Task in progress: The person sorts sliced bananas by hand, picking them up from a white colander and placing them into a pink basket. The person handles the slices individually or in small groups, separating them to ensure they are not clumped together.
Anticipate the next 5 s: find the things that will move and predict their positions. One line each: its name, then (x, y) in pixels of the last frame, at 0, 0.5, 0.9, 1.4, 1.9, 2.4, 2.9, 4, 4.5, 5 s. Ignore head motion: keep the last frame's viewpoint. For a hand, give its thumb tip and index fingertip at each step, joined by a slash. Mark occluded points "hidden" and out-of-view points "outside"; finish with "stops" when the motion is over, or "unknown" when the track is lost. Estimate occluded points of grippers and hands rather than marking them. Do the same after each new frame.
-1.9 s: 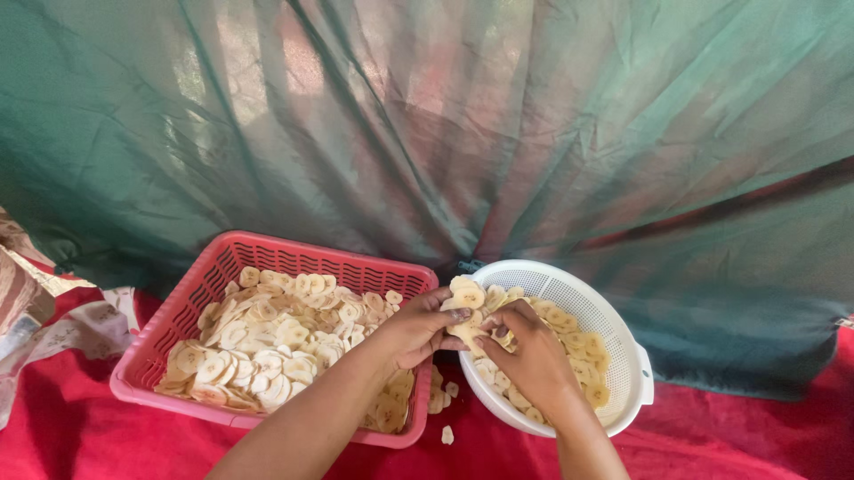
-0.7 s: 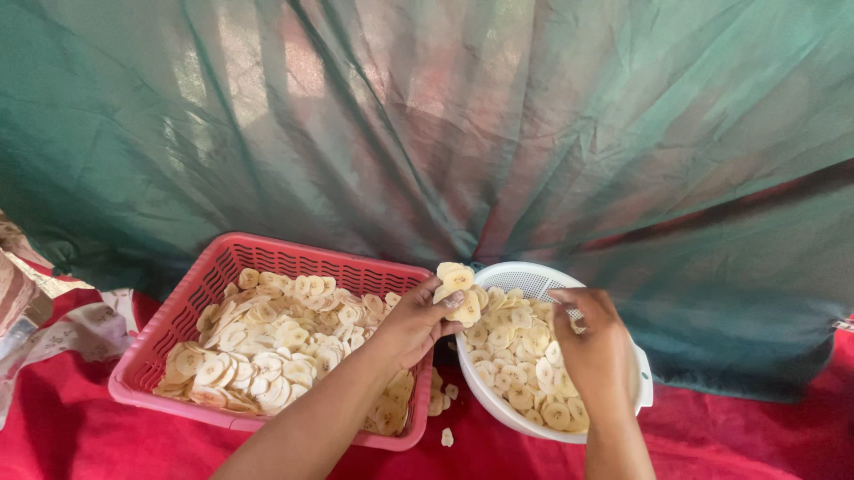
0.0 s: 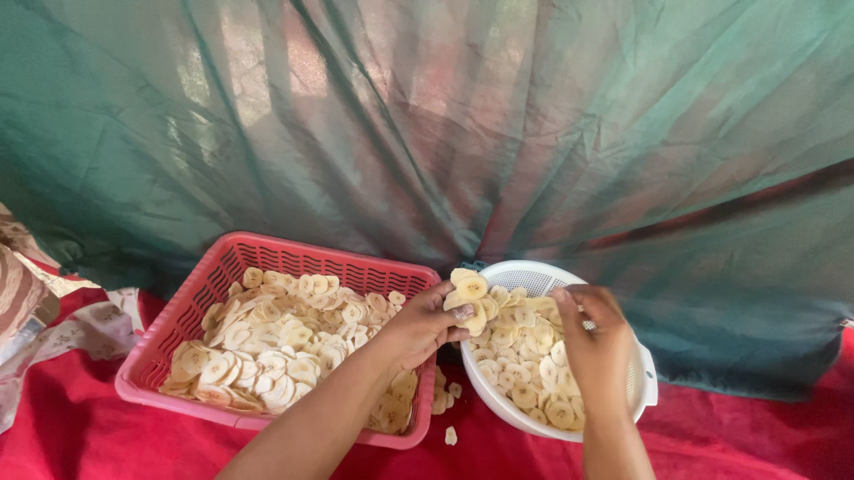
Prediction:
clump of banana slices: (468, 300) (473, 327) (473, 322) (470, 329) (472, 329) (473, 323) (473, 332) (481, 338) stops
left hand: (472, 310)/(479, 288) (477, 323)/(490, 306) (472, 311)/(488, 307) (466, 303)/(483, 308) (468, 307)/(485, 311) (463, 300)/(487, 308) (469, 308)/(487, 311) (478, 322)/(490, 319) stops
right hand: (558, 294)/(559, 291) (496, 326)/(491, 309) (526, 302)/(521, 290) (485, 331)/(483, 308) (492, 325)/(491, 311) (568, 307)/(563, 279) (493, 321)/(488, 306) (503, 319)/(498, 303) (521, 313)/(519, 295) (500, 322)/(503, 319)

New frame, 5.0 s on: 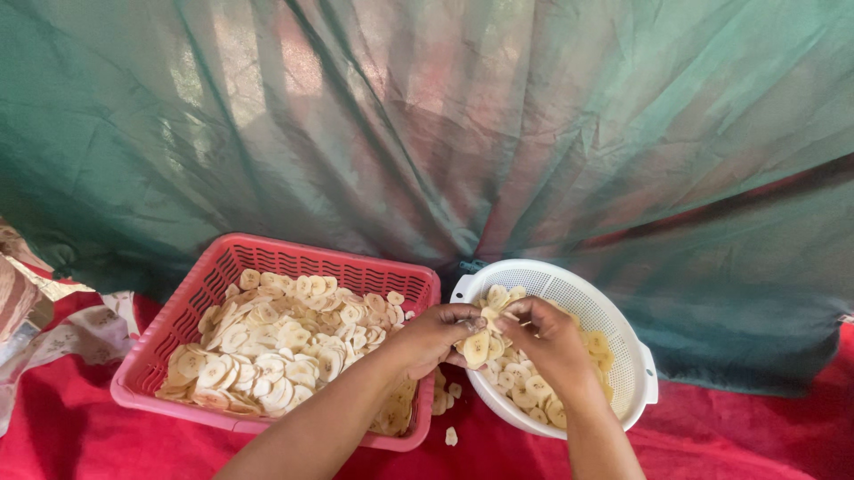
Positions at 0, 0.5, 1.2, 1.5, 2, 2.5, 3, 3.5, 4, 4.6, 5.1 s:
clump of banana slices: (482, 337) (482, 336) (470, 314) (468, 313) (478, 318) (477, 314) (472, 311) (475, 314) (469, 308) (478, 311) (481, 315)
left hand: (482, 321)/(492, 322) (480, 320)/(491, 322) (472, 329)/(482, 298) (473, 328)/(483, 300) (472, 326)/(486, 300) (468, 320)/(482, 293) (469, 318)/(478, 290) (473, 340)/(487, 295) (479, 331)/(483, 285) (457, 316)/(487, 286) (463, 321)/(495, 290)
right hand: (499, 324)/(502, 321) (497, 325)/(497, 302) (482, 340)/(476, 316) (484, 344)/(478, 318) (527, 315)/(521, 292) (511, 326)/(511, 304) (556, 304)/(560, 294) (511, 323)/(505, 310) (501, 326)/(506, 307) (519, 323)/(521, 300) (484, 338)/(492, 313)

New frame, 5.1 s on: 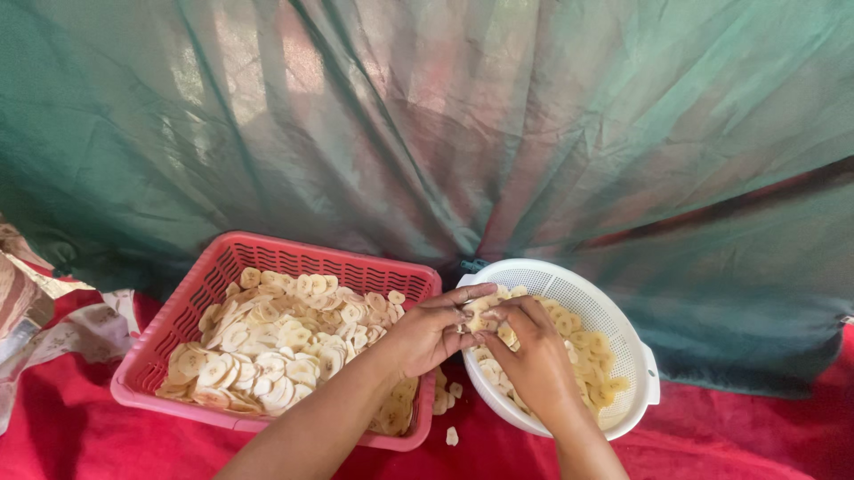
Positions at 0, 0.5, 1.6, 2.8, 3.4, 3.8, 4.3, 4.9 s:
left hand: (463, 320)/(496, 289) (464, 318)/(494, 291) (455, 307)/(478, 281) (465, 327)/(492, 299) (459, 309)/(487, 290) (461, 313)/(489, 293) (459, 313)/(488, 294) (459, 309)/(483, 287)
right hand: (484, 337)/(493, 312) (485, 338)/(494, 314) (510, 328)/(512, 307) (485, 335)/(481, 313) (558, 301)/(561, 291) (486, 338)/(484, 317) (487, 340)/(484, 318) (559, 299)/(565, 281)

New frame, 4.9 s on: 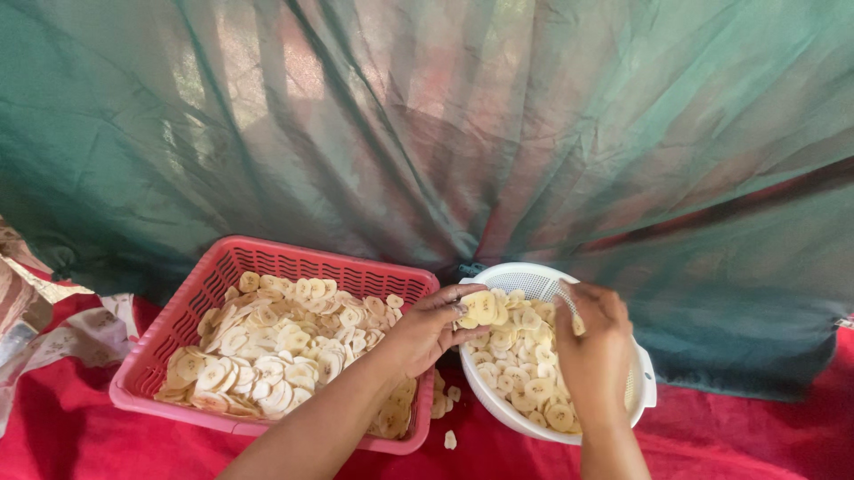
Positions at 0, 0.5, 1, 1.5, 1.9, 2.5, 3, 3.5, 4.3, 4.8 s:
clump of banana slices: (482, 309) (481, 319) (488, 316) (486, 326) (479, 330) (487, 324) (478, 323) (483, 320) (480, 319) (471, 321)
left hand: (460, 311)/(484, 289) (475, 322)/(494, 298) (471, 316)/(492, 296) (477, 328)/(492, 304) (483, 345)/(495, 303) (474, 333)/(489, 299) (471, 338)/(489, 299) (476, 328)/(487, 293) stops
right hand: (559, 301)/(565, 283) (494, 328)/(499, 299) (514, 321)/(515, 300) (500, 338)/(504, 310) (500, 339)/(496, 323) (549, 316)/(552, 301) (492, 336)/(490, 319) (513, 319)/(511, 306) (496, 327)/(498, 306) (495, 330)/(491, 313)

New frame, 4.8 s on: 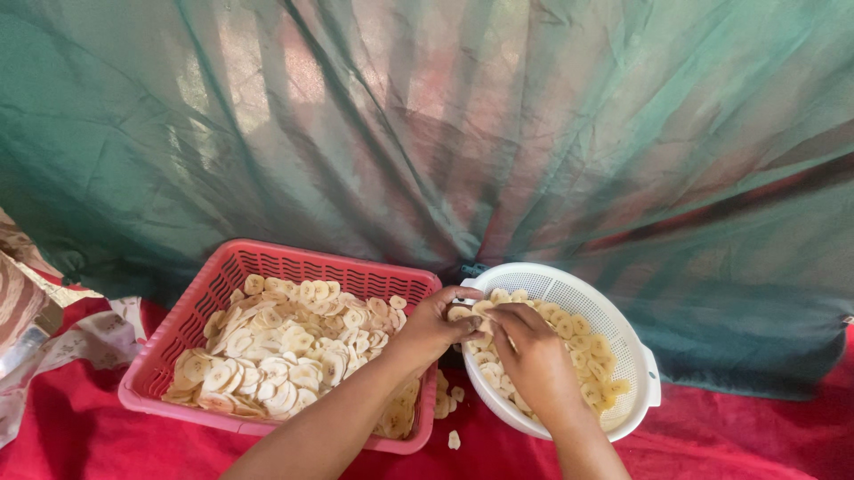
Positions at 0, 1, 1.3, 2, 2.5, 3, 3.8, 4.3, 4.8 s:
small stack of banana slices: hidden hidden hidden hidden hidden hidden (493, 334) (484, 312) (487, 312)
left hand: (477, 322)/(484, 297) (476, 331)/(488, 318) (472, 319)/(481, 310) (455, 294)/(484, 285) (462, 296)/(479, 283) (330, 318)/(335, 307) (486, 345)/(501, 326) (470, 322)/(494, 298) (478, 321)/(500, 297)
right hand: (495, 329)/(490, 312) (501, 326)/(504, 315) (547, 313)/(545, 297) (553, 312)/(558, 295) (533, 319)/(533, 307) (573, 313)/(575, 302) (504, 330)/(504, 308) (558, 310)/(560, 293) (502, 330)/(501, 317)

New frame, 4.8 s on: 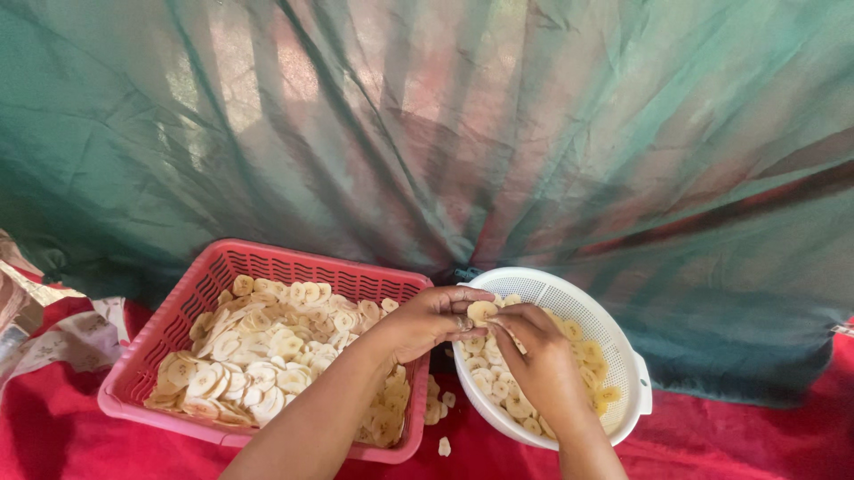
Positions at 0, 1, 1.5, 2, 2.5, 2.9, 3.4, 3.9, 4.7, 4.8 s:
handful of banana slices: hidden hidden hidden hidden hidden hidden hidden hidden (384, 276) (441, 293)
left hand: (472, 324)/(494, 299) (474, 325)/(497, 306) (474, 318)/(491, 301) (475, 329)/(496, 303) (476, 322)/(491, 294) (420, 280)/(422, 266) (237, 327)/(263, 308) (235, 326)/(252, 310) (380, 279)/(390, 256) (443, 293)/(449, 272)
right hand: (497, 333)/(496, 319) (500, 331)/(498, 308) (495, 336)/(488, 317) (496, 336)/(492, 312) (523, 315)/(526, 296) (555, 305)/(555, 293) (575, 306)/(577, 293) (579, 305)/(581, 293) (511, 331)/(509, 312) (498, 331)/(501, 309)

